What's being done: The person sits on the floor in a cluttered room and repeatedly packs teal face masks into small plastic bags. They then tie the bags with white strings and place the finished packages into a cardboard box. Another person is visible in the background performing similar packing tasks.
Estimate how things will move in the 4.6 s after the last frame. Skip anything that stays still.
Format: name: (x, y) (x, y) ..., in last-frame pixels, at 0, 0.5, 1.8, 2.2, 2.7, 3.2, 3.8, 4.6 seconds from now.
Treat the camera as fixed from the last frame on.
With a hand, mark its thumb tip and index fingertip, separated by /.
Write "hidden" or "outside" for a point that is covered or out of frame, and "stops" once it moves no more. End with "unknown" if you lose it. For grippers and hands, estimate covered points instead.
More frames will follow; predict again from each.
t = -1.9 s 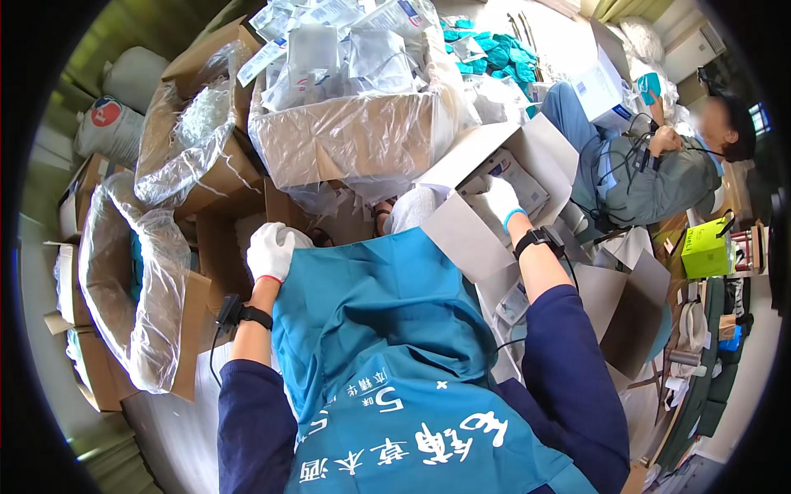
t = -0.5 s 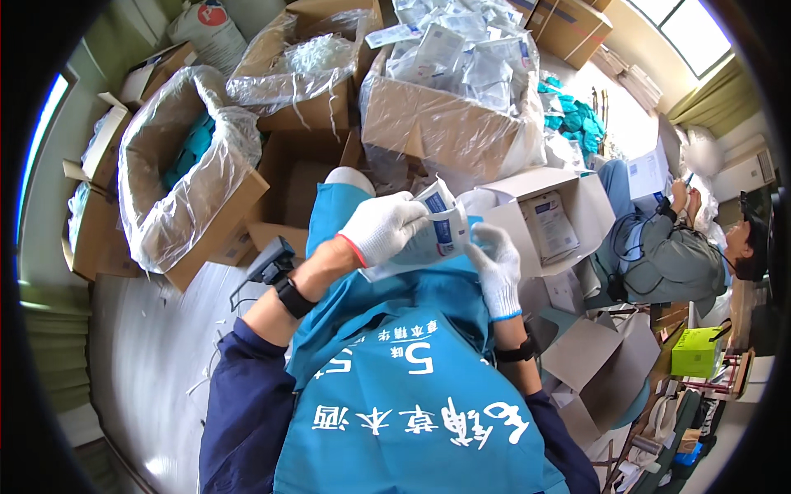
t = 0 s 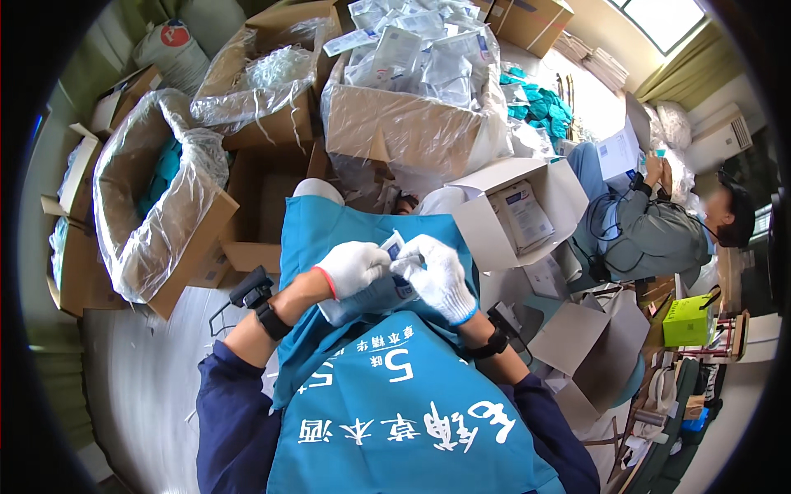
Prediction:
white printed plastic mask pouch: (371, 287) (352, 289) (339, 309) (375, 310) (350, 263) (358, 261) (350, 266) (381, 224)
teal folded face masks: hidden hidden hidden hidden (357, 231) (350, 258) (208, 205) (296, 212)
left hand: (385, 269)/(382, 269) (356, 265)/(356, 264) (359, 272)/(348, 272) (375, 330)/(359, 321) (301, 242)/(307, 243) (342, 266)/(345, 251) (186, 219)/(194, 199) (288, 215)/(284, 209)
right hand: (400, 265)/(405, 262) (356, 242)/(369, 247) (366, 255)/(369, 256) (354, 262)/(363, 266) (354, 300)/(346, 268) (370, 285)/(369, 273) (376, 285)/(375, 265) (410, 224)/(403, 216)

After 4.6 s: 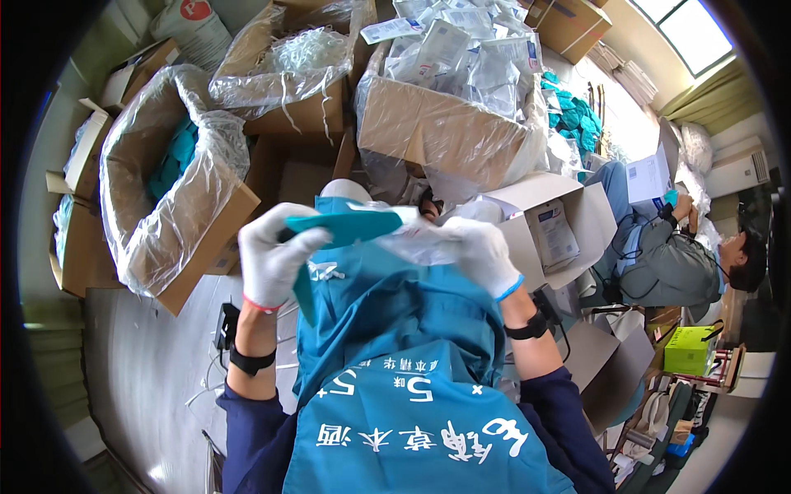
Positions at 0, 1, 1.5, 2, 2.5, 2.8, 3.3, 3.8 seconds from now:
teal folded face masks: (336, 232) (370, 236) (369, 236) (378, 227) (377, 203) (411, 218) (448, 192) (452, 177)
left hand: (326, 236)/(321, 227) (347, 224)/(351, 234) (346, 227)/(349, 237) (354, 212)/(360, 219) (355, 198)/(362, 211) (383, 205)/(389, 215) (415, 171)/(425, 170) (429, 154)/(416, 140)
right hand: (449, 242)/(442, 233) (461, 122)/(468, 120) (470, 153)/(471, 148) (478, 129)/(484, 123) (460, 170)/(460, 158) (440, 213)/(439, 201) (481, 193)/(477, 189) (455, 202)/(447, 185)

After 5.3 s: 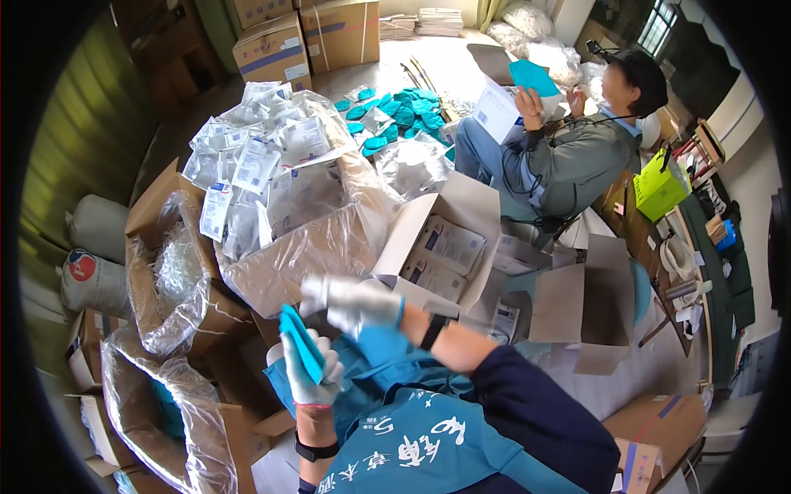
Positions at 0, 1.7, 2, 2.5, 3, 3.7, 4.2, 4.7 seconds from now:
teal folded face masks: (302, 343) (305, 347) (312, 373) (307, 353) (254, 354) (257, 371) (271, 391) (160, 412)
bunch of white elastic straps: (314, 296) (321, 325) (341, 241) (359, 299) (357, 296) (365, 287) (370, 282) (363, 287)
left hand: (280, 333)/(308, 347) (316, 349)/(314, 346) (310, 367)/(305, 357) (298, 368)/(304, 369) (257, 370)/(259, 372) (260, 381)/(260, 384) (279, 401)/(278, 404) (197, 410)/(190, 401)
right hand: (316, 289)/(314, 295) (309, 317)/(310, 319) (332, 247)/(331, 245) (357, 303)/(361, 299) (360, 302)/(363, 296) (362, 292)/(361, 284) (367, 288)/(370, 280) (359, 291)/(359, 282)

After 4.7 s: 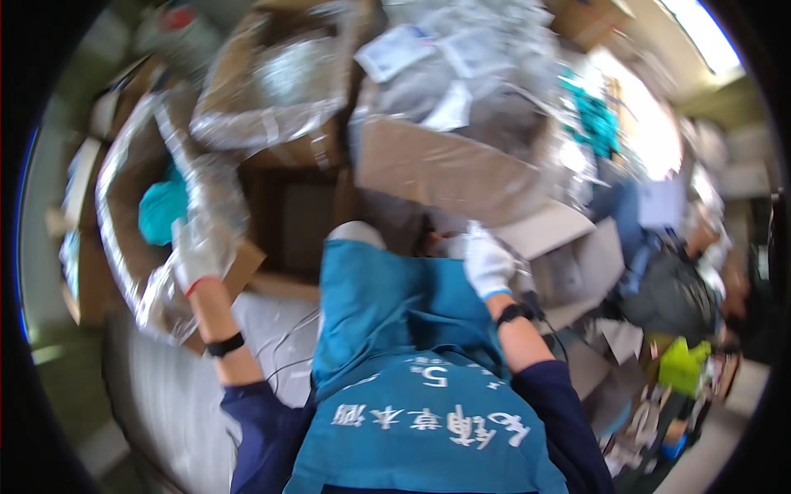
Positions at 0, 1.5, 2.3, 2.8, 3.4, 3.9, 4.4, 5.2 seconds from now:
bunch of white elastic straps: (476, 238) (493, 268) (493, 275) (497, 287) (497, 288) (493, 303) (492, 301) (437, 313)
left hand: (208, 232)/(207, 217) (455, 317)/(456, 323) (449, 321)/(444, 336) (440, 293)/(463, 323) (456, 314)/(465, 314) (455, 329)/(453, 345) (423, 293)/(432, 294) (431, 309)/(442, 324)
right hand: (472, 239)/(474, 229) (496, 268)/(482, 263) (498, 273)/(484, 276) (517, 276)/(503, 274) (514, 274)/(499, 275) (525, 267)/(509, 266) (484, 297)/(483, 295) (444, 317)/(439, 300)

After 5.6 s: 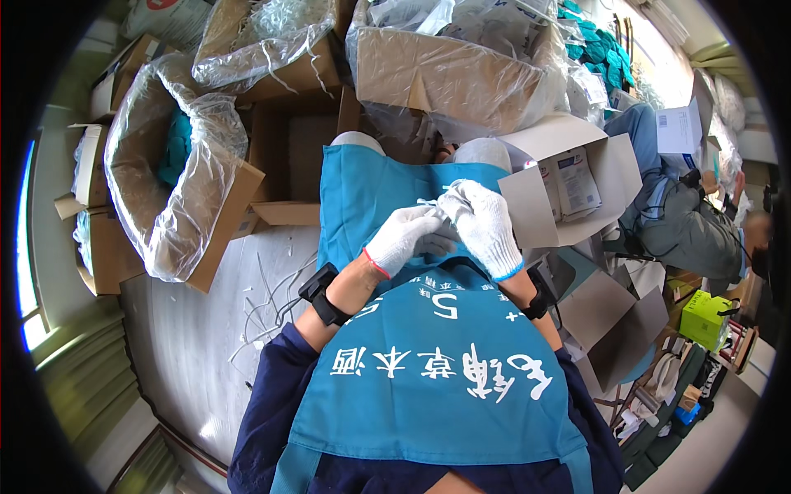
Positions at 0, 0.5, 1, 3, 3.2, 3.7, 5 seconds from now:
bunch of white elastic straps: (445, 206) (464, 201) (453, 210) (453, 244) (462, 292) (480, 283) (496, 193)
left hand: (439, 214)/(452, 220) (442, 223)/(452, 238) (432, 223)/(446, 227) (455, 253)/(450, 258) (443, 304)/(426, 302) (289, 206)/(291, 221) (463, 224)/(476, 220)
right hand: (449, 197)/(451, 193) (470, 191)/(470, 186) (455, 195)/(456, 196) (444, 246)/(452, 259) (445, 282)/(458, 306) (485, 263)/(480, 271) (527, 144)/(537, 173)

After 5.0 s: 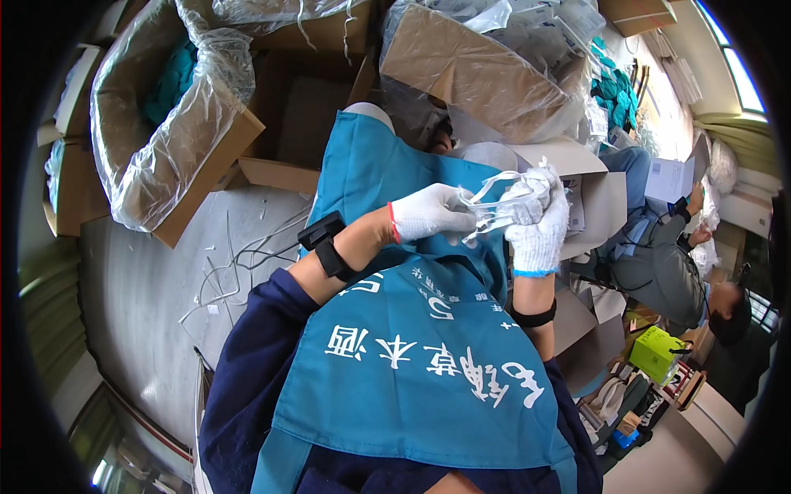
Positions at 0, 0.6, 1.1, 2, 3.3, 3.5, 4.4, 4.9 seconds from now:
bunch of white elastic straps: (513, 200) (532, 200) (462, 199) (458, 277) (460, 278) (465, 246) (466, 184) (378, 124)
left hand: (476, 223)/(486, 222) (462, 214)/(457, 229) (442, 202)/(450, 198) (457, 273)/(454, 272) (258, 124)/(253, 146) (276, 91)/(286, 91) (468, 205)/(450, 172) (389, 122)/(384, 125)
right hand: (551, 163)/(555, 191) (580, 169)/(570, 184) (459, 195)/(451, 190) (459, 251)/(454, 277) (445, 279)/(454, 286) (487, 214)/(482, 245) (504, 176)/(470, 162) (462, 206)/(434, 202)

